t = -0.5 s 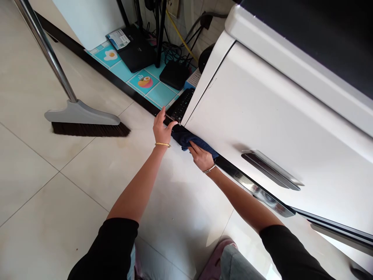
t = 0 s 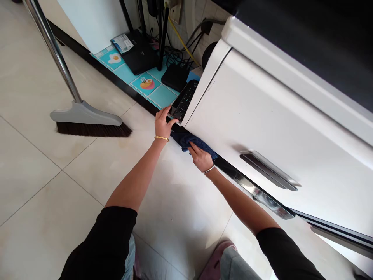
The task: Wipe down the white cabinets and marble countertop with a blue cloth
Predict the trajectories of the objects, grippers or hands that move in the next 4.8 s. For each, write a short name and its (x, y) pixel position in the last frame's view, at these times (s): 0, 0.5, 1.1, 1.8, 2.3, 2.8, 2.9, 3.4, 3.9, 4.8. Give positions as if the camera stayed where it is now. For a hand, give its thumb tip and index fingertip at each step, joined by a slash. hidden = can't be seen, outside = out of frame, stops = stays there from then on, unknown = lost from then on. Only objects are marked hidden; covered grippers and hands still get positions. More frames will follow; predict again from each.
black remote control: (184, 100) (182, 106) (183, 106) (179, 109) (174, 86) (175, 88) (172, 92) (181, 104) (183, 105) (180, 109)
left hand: (178, 119)/(173, 106) (178, 122)/(171, 107) (175, 111)/(168, 112) (166, 115)/(166, 117) (163, 94)/(164, 96) (165, 95)/(164, 97) (162, 98)/(161, 101) (174, 106)/(170, 110) (175, 108)/(173, 112) (181, 142)/(178, 134)

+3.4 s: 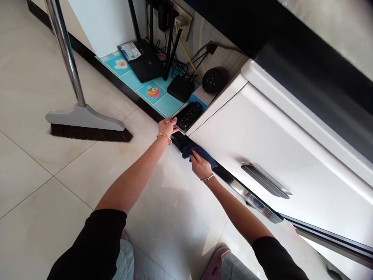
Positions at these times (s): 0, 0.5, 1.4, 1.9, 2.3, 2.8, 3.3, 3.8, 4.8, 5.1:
dark blue cloth: (196, 151) (196, 151) (194, 150) (172, 132) (178, 138) (186, 144) (196, 149) (222, 174) (214, 200) (226, 209)
left hand: (180, 116)/(176, 120) (180, 118)/(178, 121) (184, 150)/(181, 142) (166, 127)/(161, 118) (175, 140)/(171, 130) (180, 139)/(175, 128) (200, 154)/(193, 140) (218, 175)/(215, 164) (216, 186)/(215, 189) (211, 208)/(212, 197)
right hand: (194, 160)/(188, 156) (194, 159)/(188, 155) (189, 157)/(185, 151) (168, 141)/(164, 130) (175, 150)/(173, 141) (180, 156)/(175, 145) (195, 163)/(190, 154) (231, 192)/(221, 184) (228, 203)/(221, 202) (244, 220)/(238, 209)

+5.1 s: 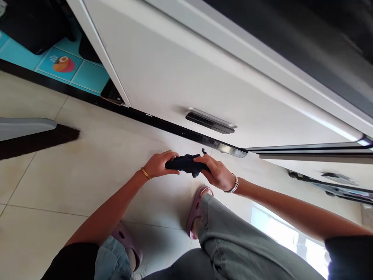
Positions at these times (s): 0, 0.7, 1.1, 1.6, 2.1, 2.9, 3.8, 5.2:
dark blue cloth: (187, 164) (205, 171) (210, 169) (236, 160) (230, 150) (132, 140) (191, 136) (169, 130)
left hand: (177, 169)/(177, 160) (194, 155)/(193, 144) (191, 168)/(193, 169) (221, 158)/(224, 155) (214, 154)/(222, 152) (137, 147)/(139, 145) (185, 144)/(183, 134) (151, 118)/(148, 123)
right hand: (201, 167)/(193, 160) (230, 169)/(225, 164) (224, 182)/(219, 174) (251, 164)/(249, 162) (229, 155)/(246, 149) (140, 141)/(139, 142) (185, 146)/(183, 139) (178, 143)/(169, 134)

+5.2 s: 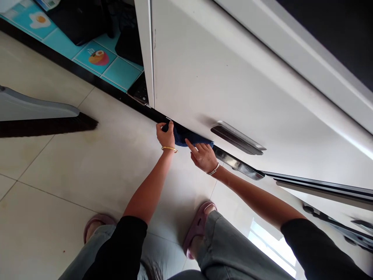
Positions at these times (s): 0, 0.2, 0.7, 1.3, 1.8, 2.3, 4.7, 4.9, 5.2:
dark blue cloth: (186, 136) (187, 136) (186, 136) (189, 136) (190, 137) (190, 137) (147, 114) (142, 113) (145, 115)
left hand: (170, 121)/(167, 126) (170, 121)/(168, 125) (166, 125)/(167, 123) (171, 123)/(170, 126) (169, 121)/(169, 125) (170, 121)/(169, 124) (125, 101)/(126, 106) (121, 99)/(123, 105) (121, 97)/(122, 107)
right hand: (193, 151)/(185, 140) (193, 151)/(185, 140) (194, 150)/(185, 140) (194, 151)/(185, 141) (195, 151)/(185, 142) (195, 151)/(184, 141) (148, 129)/(137, 116) (146, 128)/(135, 115) (148, 130)/(140, 116)

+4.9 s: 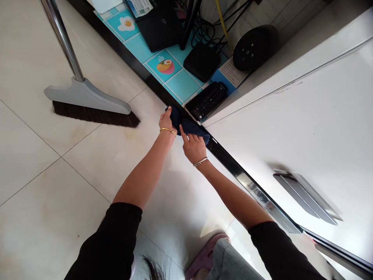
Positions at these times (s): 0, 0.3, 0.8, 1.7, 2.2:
dark blue cloth: (188, 126) (189, 129) (168, 100) (188, 120) (197, 131)
left hand: (171, 108)/(171, 113) (173, 106)/(170, 116) (150, 76)/(152, 88) (175, 91)/(170, 104) (189, 111)/(183, 117)
right hand: (187, 142)/(181, 127) (187, 144)/(184, 129) (162, 114)/(158, 97) (173, 129)/(176, 115) (184, 143)/(187, 127)

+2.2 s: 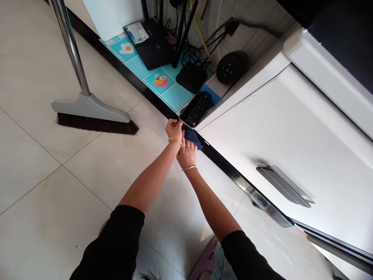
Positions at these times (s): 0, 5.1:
left hand: (183, 118)/(178, 123) (195, 146)/(187, 131)
right hand: (180, 146)/(182, 132) (183, 154)/(183, 146)

